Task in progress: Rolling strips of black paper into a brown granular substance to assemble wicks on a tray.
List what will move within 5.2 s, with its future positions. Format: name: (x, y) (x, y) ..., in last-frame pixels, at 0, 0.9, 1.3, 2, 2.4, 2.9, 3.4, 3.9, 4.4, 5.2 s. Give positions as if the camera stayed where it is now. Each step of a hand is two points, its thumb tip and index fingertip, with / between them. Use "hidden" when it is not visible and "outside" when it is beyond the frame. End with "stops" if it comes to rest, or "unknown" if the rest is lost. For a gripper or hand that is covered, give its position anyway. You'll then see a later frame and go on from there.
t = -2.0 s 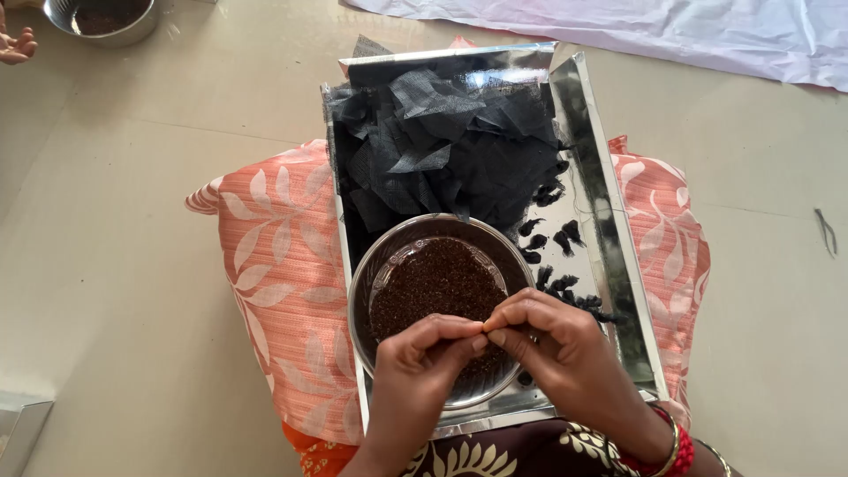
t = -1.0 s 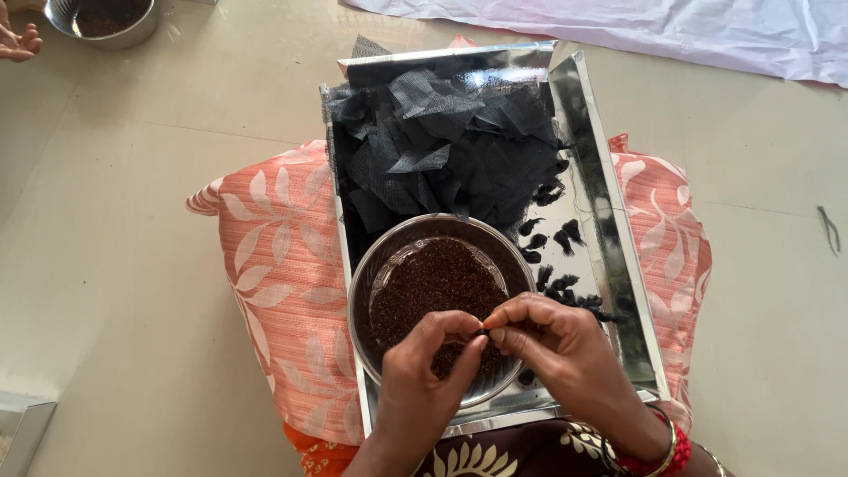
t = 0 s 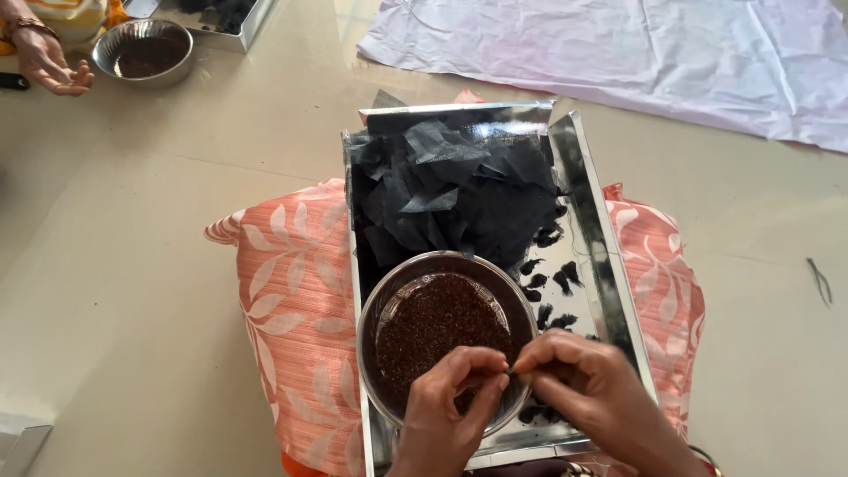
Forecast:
thin black paper piece: hidden (453, 290) (455, 341) (451, 348) (471, 366) (475, 365) (476, 361) (475, 365) (477, 356) (489, 357)
left hand: (504, 379)/(501, 365) (431, 332)/(455, 315) (438, 342)/(448, 331) (434, 344)/(444, 331) (465, 356)/(476, 352) (463, 353)/(480, 345) (462, 354)/(481, 344) (464, 359)/(479, 350) (461, 354)/(475, 346) (483, 369)/(492, 359)
right hand: (532, 381)/(525, 375) (481, 339)/(458, 300) (483, 394)/(457, 369) (486, 379)/(481, 364) (485, 368)/(478, 356) (494, 362)/(477, 347) (501, 385)/(493, 359) (493, 387)/(490, 373) (497, 370)/(493, 351) (499, 365)/(502, 360)

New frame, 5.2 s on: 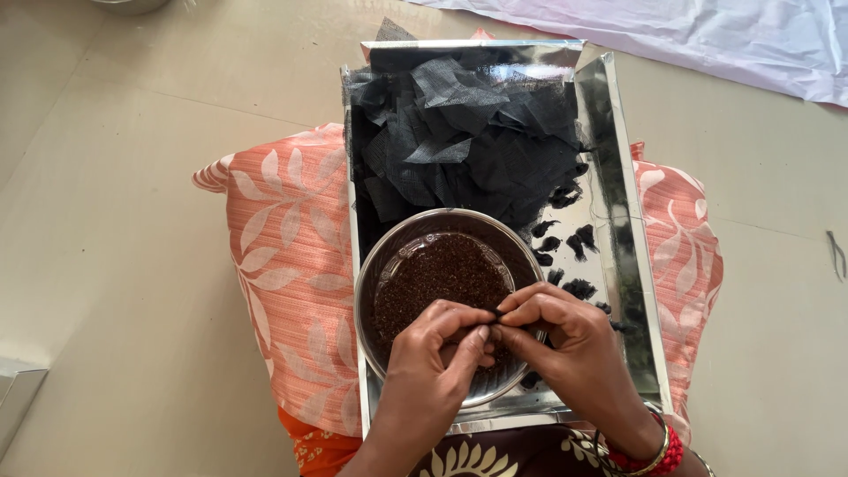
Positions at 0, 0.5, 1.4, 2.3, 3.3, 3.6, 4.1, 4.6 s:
thin black paper piece: (492, 322) (490, 318) (500, 326) (497, 333) (496, 354) (511, 336) (492, 353) (507, 345)
left hand: (485, 335)/(495, 324) (477, 326)/(485, 316) (483, 338)/(493, 329) (483, 343)/(482, 336) (490, 350)/(493, 346) (503, 354)/(504, 339) (489, 352)/(493, 351) (508, 363)/(504, 350)
right hand: (502, 331)/(505, 326) (501, 341)/(501, 329) (512, 338)/(502, 320) (497, 355)/(492, 328) (513, 362)/(509, 349) (519, 328)/(511, 331) (513, 371)/(498, 353) (514, 344)/(505, 347)

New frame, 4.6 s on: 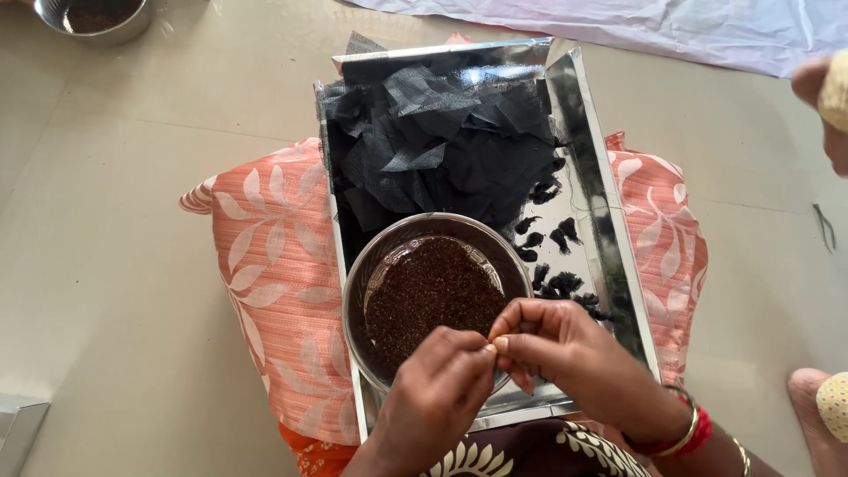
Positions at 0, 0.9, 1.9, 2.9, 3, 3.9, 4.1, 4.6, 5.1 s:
thin black paper piece: (494, 347) (492, 351) (494, 348) (553, 337) hidden hidden hidden hidden hidden
thin black paper piece: hidden hidden hidden hidden hidden (427, 288) (433, 284) (438, 303) (444, 305)
left hand: (496, 365)/(491, 353) (496, 371)/(487, 355) (490, 360)/(486, 344) (488, 341)/(491, 312) (472, 333)/(481, 308) (442, 301)/(445, 278) (412, 291)/(435, 286) (450, 304)/(476, 304) (457, 316)/(471, 314)
right hand: (500, 347)/(492, 349) (501, 347)/(518, 377) (499, 343)/(521, 375) (555, 343)/(560, 334) (553, 311)/(554, 299) (466, 294)/(453, 296) (473, 299)/(461, 302) (510, 244)/(513, 199) (467, 303)/(461, 282)

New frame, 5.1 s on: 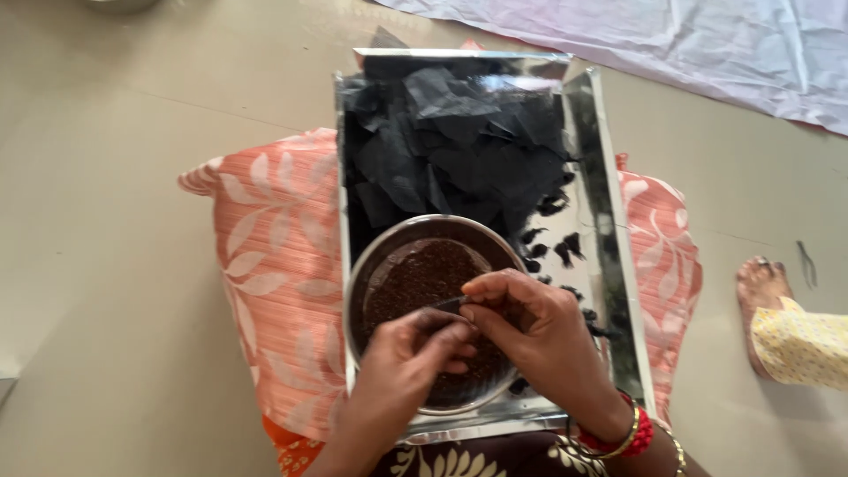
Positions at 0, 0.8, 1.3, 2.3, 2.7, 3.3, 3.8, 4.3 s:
thin black paper piece: (448, 315) (444, 317) (454, 328) (462, 332) (470, 333) (467, 333) (466, 336) (472, 330)
left hand: (461, 329)/(474, 327) (428, 306)/(434, 296) (432, 312)/(449, 301) (455, 329)/(474, 316) (456, 330)/(477, 315) (455, 327)/(474, 311) (455, 329)/(475, 313) (459, 331)/(479, 317)
right hand: (472, 316)/(468, 294) (491, 329)/(478, 307) (501, 325)/(493, 315) (495, 341)/(469, 320) (505, 321)/(489, 304) (497, 357)/(488, 328) (492, 355)/(483, 330) (497, 341)/(490, 326)

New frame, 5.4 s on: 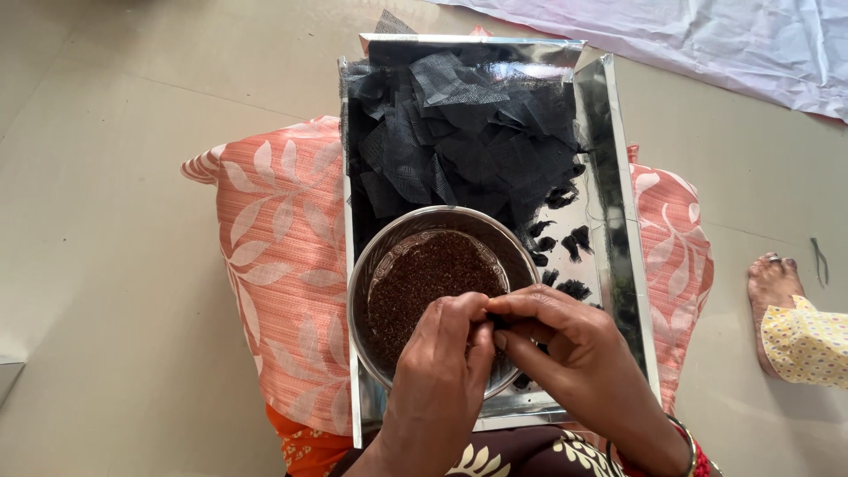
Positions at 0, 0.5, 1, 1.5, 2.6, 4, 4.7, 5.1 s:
thin black paper piece: (494, 322) (500, 322) (490, 334) (495, 331) (514, 341) (492, 344) (506, 351) (515, 360)
left hand: (489, 331)/(481, 301) (475, 325)/(476, 301) (484, 336)/(490, 327) (496, 349)/(501, 323) (510, 364)/(511, 351) (489, 338)/(485, 328) (501, 362)/(496, 322) (511, 370)/(512, 362)
right hand: (506, 342)/(491, 313) (520, 327)/(512, 315) (509, 343)/(496, 332) (511, 334)/(504, 324) (516, 340)/(507, 337) (514, 363)/(499, 325) (512, 357)/(515, 361) (521, 365)/(522, 358)

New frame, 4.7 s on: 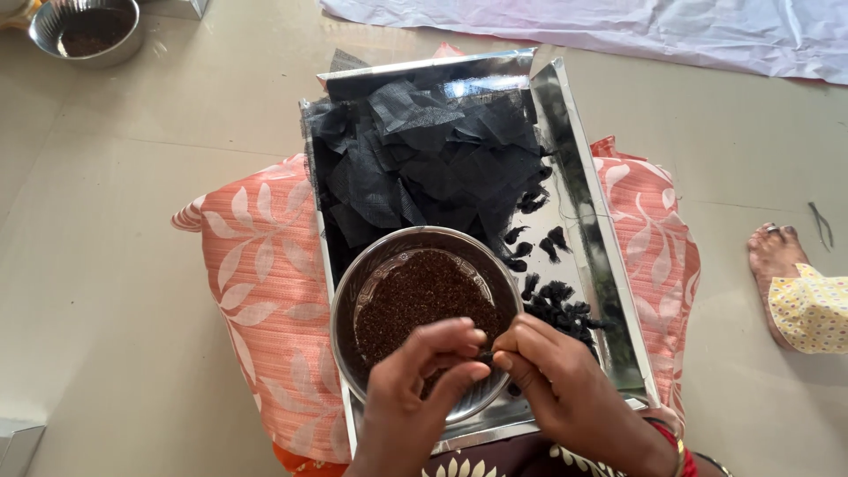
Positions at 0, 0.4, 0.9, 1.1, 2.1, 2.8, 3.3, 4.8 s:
thin black paper piece: hidden hidden hidden hidden (435, 323) (435, 333) (459, 338) (452, 325)
sheer black paper square: hidden hidden (541, 261) (537, 258) (521, 245) stops
left hand: (481, 369)/(473, 329) (493, 375)/(494, 366) (487, 347)/(481, 328) (484, 342)/(482, 329) (427, 315)/(444, 301) (416, 325)/(440, 310) (447, 332)/(477, 321) (428, 327)/(455, 303)
right hand: (493, 362)/(498, 366) (504, 369)/(504, 361) (535, 284)/(534, 269) (519, 275)/(522, 263) (473, 352)/(466, 331) (476, 340)/(467, 328) (484, 339)/(466, 324) (468, 352)/(460, 335)

